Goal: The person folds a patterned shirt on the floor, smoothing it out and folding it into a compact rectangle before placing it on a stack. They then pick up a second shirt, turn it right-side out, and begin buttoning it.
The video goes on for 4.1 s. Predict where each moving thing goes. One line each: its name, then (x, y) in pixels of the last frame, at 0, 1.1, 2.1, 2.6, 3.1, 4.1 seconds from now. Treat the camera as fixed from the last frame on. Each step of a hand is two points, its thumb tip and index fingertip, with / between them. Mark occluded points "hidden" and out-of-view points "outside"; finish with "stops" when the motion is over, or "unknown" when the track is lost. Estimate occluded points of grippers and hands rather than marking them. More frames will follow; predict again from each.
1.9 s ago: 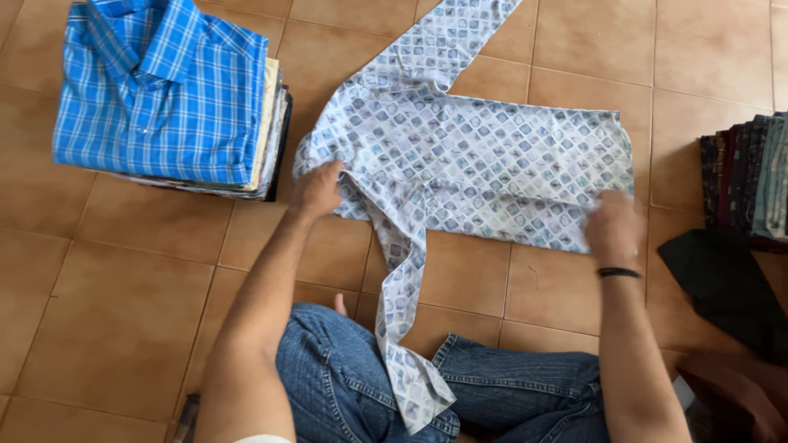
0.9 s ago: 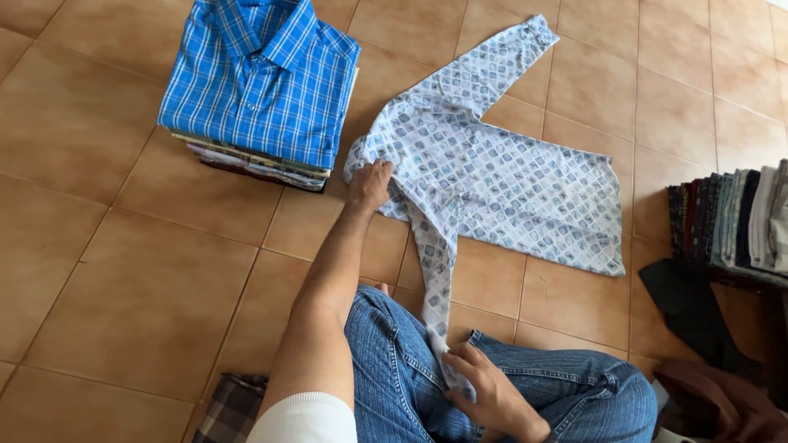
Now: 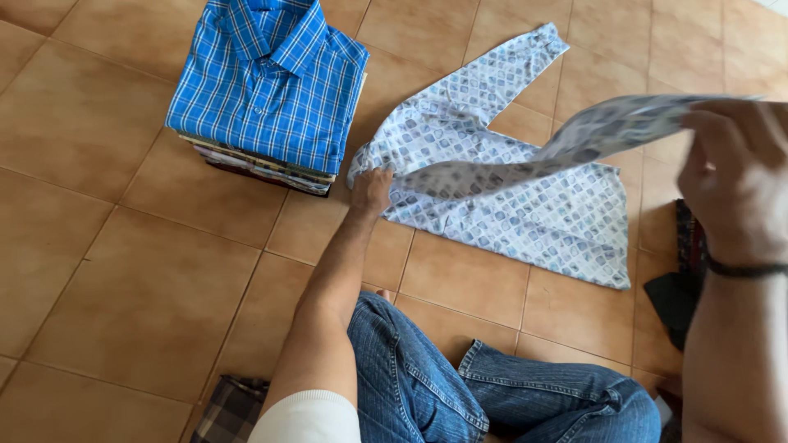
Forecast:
right hand: (700, 137)/(699, 135) (594, 252)/(592, 236) (606, 236)/(615, 231) (618, 249)/(610, 244) (574, 253)/(589, 247) (624, 226)/(641, 213)

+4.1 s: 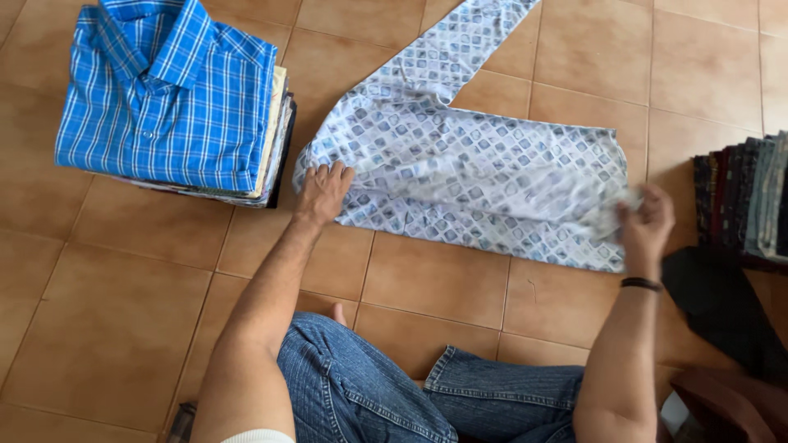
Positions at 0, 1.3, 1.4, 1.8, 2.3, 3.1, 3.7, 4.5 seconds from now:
white and blue diamond-patterned shirt: (458, 176) (469, 180) (467, 181) (469, 204) (468, 214) (460, 215) (455, 218) (452, 218)
left hand: (337, 186)/(347, 175) (347, 198)/(341, 171) (345, 202)/(337, 178) (330, 227)/(325, 207) (312, 226)/(306, 210) (308, 242)/(308, 225) (319, 230)/(319, 203) (316, 220)/(325, 211)
right hand: (619, 203)/(639, 186) (577, 233)/(602, 212) (574, 234)/(599, 214) (584, 268)/(608, 246) (598, 276)/(610, 269) (594, 308)/(607, 285) (579, 270)/(605, 268) (570, 246)/(587, 247)

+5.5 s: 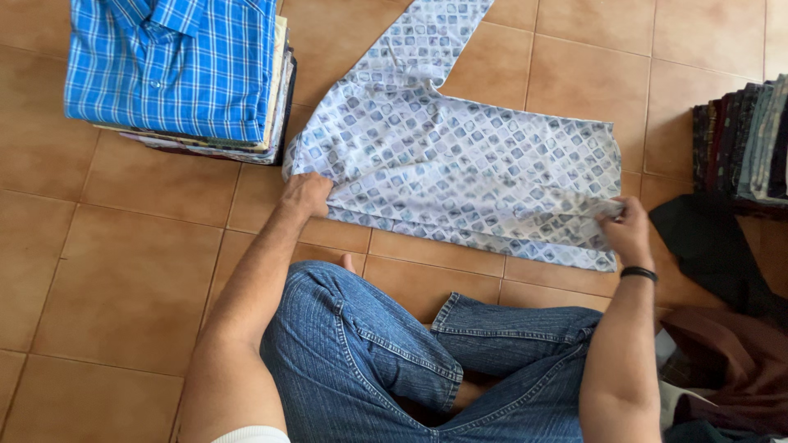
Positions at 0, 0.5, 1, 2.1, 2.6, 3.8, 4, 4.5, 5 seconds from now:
white and blue diamond-patterned shirt: (453, 170) (451, 168) (443, 160) (426, 152) (432, 159) (436, 166) (435, 165) (429, 164) (443, 170)
left hand: (318, 202)/(323, 195) (346, 208)/(321, 197) (334, 188)/(324, 182) (345, 186)/(354, 173) (347, 191)/(340, 157) (341, 190)/(340, 158) (341, 192)/(339, 160) (346, 194)/(350, 167) (346, 193)/(333, 160)
right hand: (595, 216)/(606, 201) (578, 212)/(592, 200) (434, 170)/(433, 150) (372, 191)/(370, 165) (474, 192)/(478, 166) (580, 233)/(592, 220) (574, 235)/(587, 218) (429, 199)/(433, 172) (457, 202)/(464, 177)

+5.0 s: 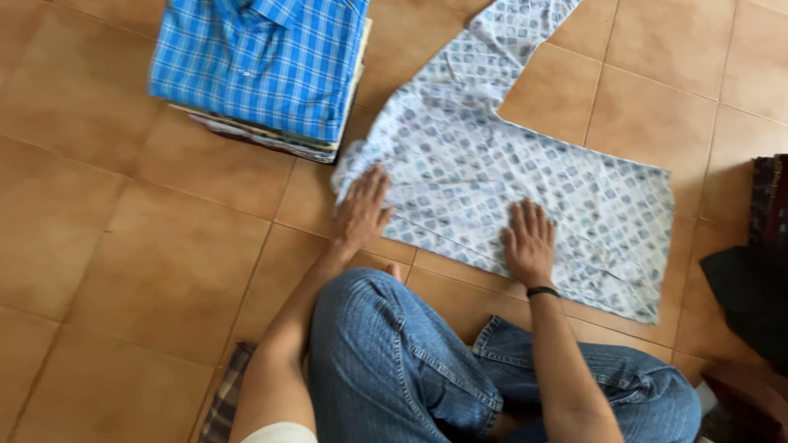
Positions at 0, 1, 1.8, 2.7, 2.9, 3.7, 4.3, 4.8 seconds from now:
white and blue diamond-patterned shirt: (499, 194) (509, 200) (502, 205) (492, 211) (503, 205) (485, 230) stops
left hand: (394, 207)/(385, 171) (347, 167)/(346, 150) (406, 204)/(408, 170) (399, 107)/(388, 96) (404, 102)/(399, 75) (355, 181)/(364, 165) (361, 172)/(373, 151) (360, 169)/(370, 153)
right hand: (508, 229)/(517, 203) (552, 226)/(557, 199) (519, 242)/(535, 212) (628, 179)/(631, 172) (661, 187)/(660, 183) (641, 259)/(629, 249) (579, 248)/(579, 229) (622, 252)/(608, 243)

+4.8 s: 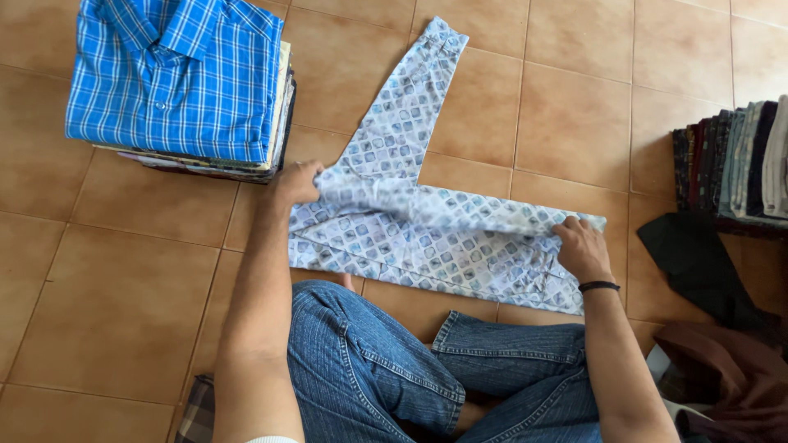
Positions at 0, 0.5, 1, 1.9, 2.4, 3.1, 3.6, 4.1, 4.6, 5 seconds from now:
left hand: (311, 188)/(320, 172) (311, 193)/(318, 181) (324, 195)/(320, 183) (324, 187)/(318, 177) (320, 205)/(318, 190) (340, 181)/(329, 170) (323, 174)/(325, 158) (418, 230)/(428, 221) (415, 226)/(420, 224) (413, 227)/(418, 222)
right hand: (567, 239)/(553, 232) (590, 244)/(582, 244) (587, 248)/(592, 254) (595, 236)/(609, 226) (577, 257)/(607, 243) (595, 226)/(608, 224) (594, 207)/(593, 199) (453, 238)/(455, 227) (452, 239)/(448, 230) (506, 229)/(505, 227)

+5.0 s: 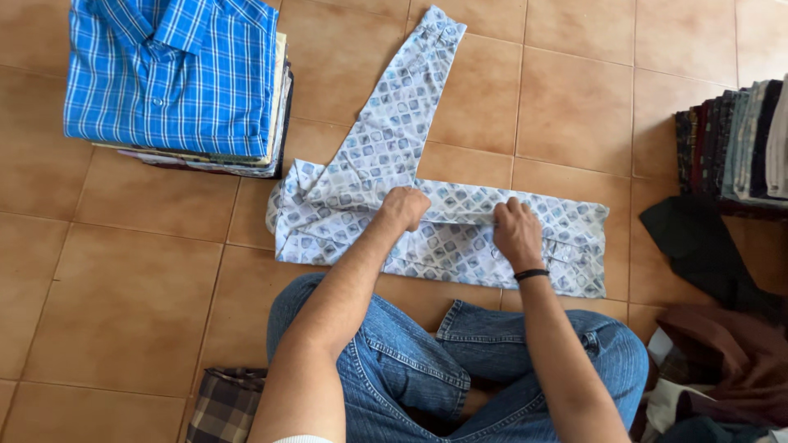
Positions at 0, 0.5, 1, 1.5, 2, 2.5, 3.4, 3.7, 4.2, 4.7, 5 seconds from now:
white and blue diamond-patterned shirt: (433, 228) (431, 227) (431, 227) (433, 226) (432, 226) (429, 226) (423, 211) (429, 214) (417, 223) stops
left hand: (407, 218)/(413, 213) (405, 219)/(412, 214) (403, 222)/(410, 216) (404, 221)/(411, 215) (408, 220)/(430, 198) (442, 221)/(429, 199) (597, 193)/(591, 189) (598, 184)/(593, 182) (509, 171)/(511, 166) (462, 205)/(467, 191) (479, 247)/(476, 208)
right hand: (500, 218)/(498, 216) (520, 225)/(516, 224) (539, 226)/(534, 224) (556, 238)/(555, 232) (578, 239)/(568, 234) (582, 250)/(573, 241) (573, 237)/(580, 239) (576, 239)/(579, 246) (584, 232)/(583, 240) (554, 217)/(553, 206) (487, 233)/(489, 228)

